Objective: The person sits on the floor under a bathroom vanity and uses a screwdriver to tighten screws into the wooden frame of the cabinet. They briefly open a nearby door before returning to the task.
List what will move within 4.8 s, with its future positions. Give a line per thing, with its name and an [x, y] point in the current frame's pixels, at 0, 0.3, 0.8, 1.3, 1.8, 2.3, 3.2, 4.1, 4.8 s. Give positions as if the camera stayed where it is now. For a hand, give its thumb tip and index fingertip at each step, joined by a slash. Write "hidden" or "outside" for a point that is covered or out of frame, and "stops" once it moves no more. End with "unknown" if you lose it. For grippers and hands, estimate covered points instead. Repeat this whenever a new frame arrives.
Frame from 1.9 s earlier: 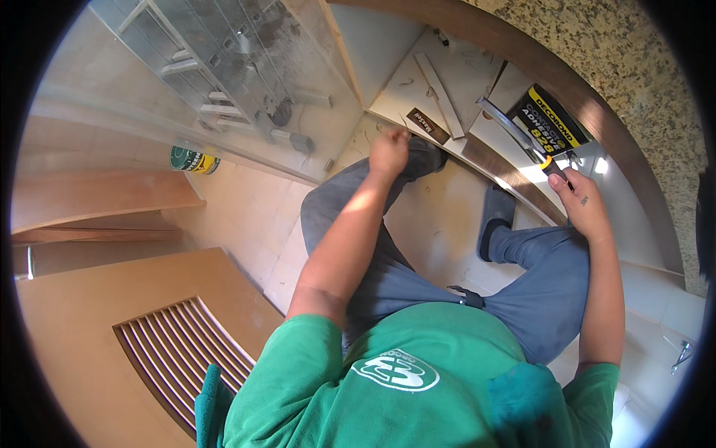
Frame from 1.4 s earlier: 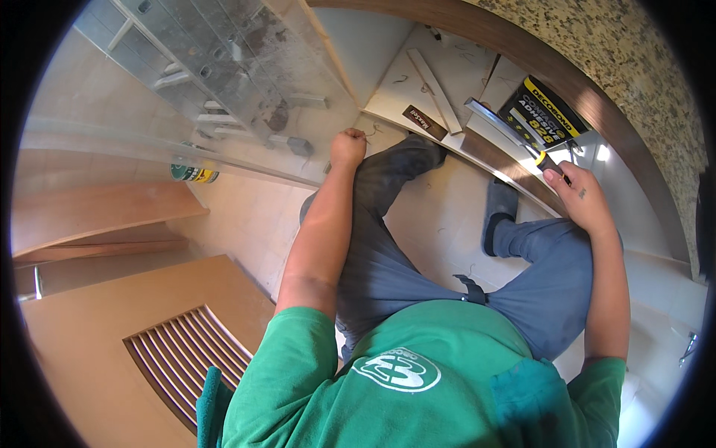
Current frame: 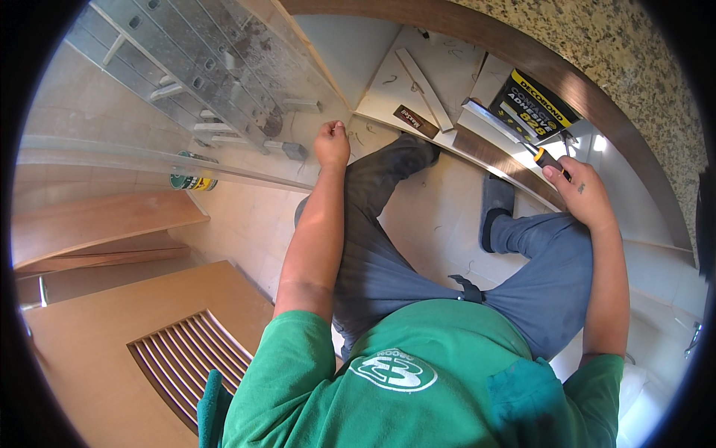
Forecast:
metal file with black and yellow handle: [519, 138] [521, 135] [526, 134] [528, 133] [528, 133] [527, 134] [531, 122] [529, 111] [515, 108]
left hand: [339, 124]/[337, 124] [393, 91]/[397, 80] [449, 51]/[447, 32] [430, 41]/[424, 25] [399, 35]/[398, 21] [405, 36]/[397, 20] [403, 45]/[408, 34] [513, 78]/[515, 77] [506, 76]/[505, 78]
right hand: [546, 170]/[563, 180] [545, 166]/[553, 158] [549, 161]/[555, 156] [551, 163]/[556, 159] [551, 164]/[558, 165] [551, 163]/[557, 165] [556, 158]/[561, 152] [543, 141]/[547, 154] [528, 117]/[529, 149]

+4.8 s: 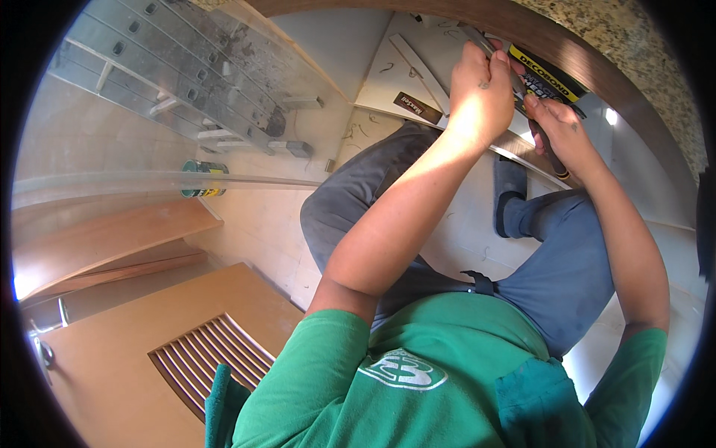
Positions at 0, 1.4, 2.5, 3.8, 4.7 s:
metal file with black and yellow handle: [512, 85] [522, 93] [508, 85] [501, 66] [489, 59]
left hand: [498, 52]/[497, 53] [506, 57]/[502, 57] [492, 48]/[491, 47] [488, 42]/[487, 39] [470, 39]/[471, 36]
right hand: [527, 93]/[533, 128] [533, 98]/[534, 129] [523, 88]/[534, 123] [518, 83]/[529, 117] [503, 76]/[508, 105]

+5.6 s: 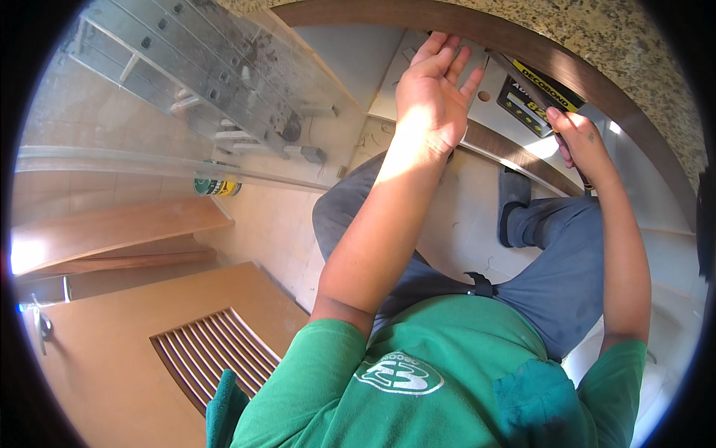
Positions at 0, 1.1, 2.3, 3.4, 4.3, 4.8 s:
metal file with black and yellow handle: [536, 101] [512, 97] [507, 92] [500, 81] [526, 102] [528, 102]
left hand: [446, 51]/[443, 33] [498, 62]/[496, 67] [492, 56]/[495, 64] [482, 53]/[480, 61] [451, 46]/[447, 26] [446, 50]/[441, 30]
right hand: [548, 107]/[563, 141] [522, 100]/[528, 132] [521, 96]/[529, 128] [513, 92]/[520, 115] [538, 111]/[554, 140] [542, 115]/[561, 145]

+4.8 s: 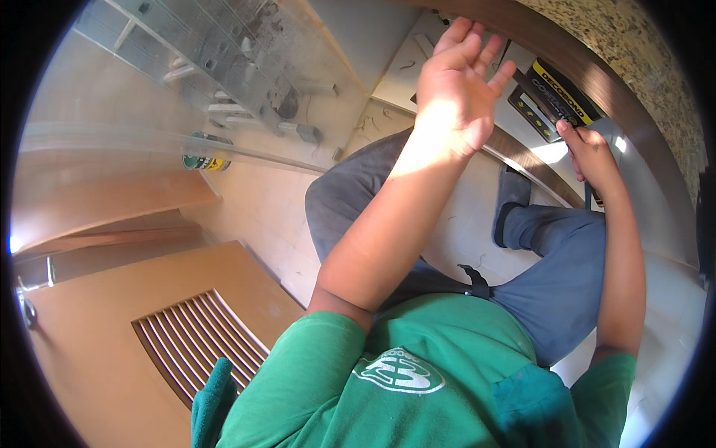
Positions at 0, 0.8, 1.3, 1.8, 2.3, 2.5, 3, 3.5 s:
metal file with black and yellow handle: [545, 106] [595, 197] [591, 185] [579, 132] [563, 117] [564, 115] [562, 112] [561, 105]
left hand: [476, 40]/[469, 18] [484, 45]/[484, 12] [499, 49]/[501, 24] [499, 52]/[506, 39] [552, 94]/[535, 56] [552, 91]/[534, 54] [549, 88]/[532, 53] [549, 86]/[537, 56]
right hand: [558, 122]/[572, 154] [586, 207]/[581, 213] [569, 209]/[573, 209] [571, 147]/[570, 153] [567, 134]/[561, 145] [569, 131]/[560, 142] [569, 127]/[560, 139] [568, 125]/[561, 134]

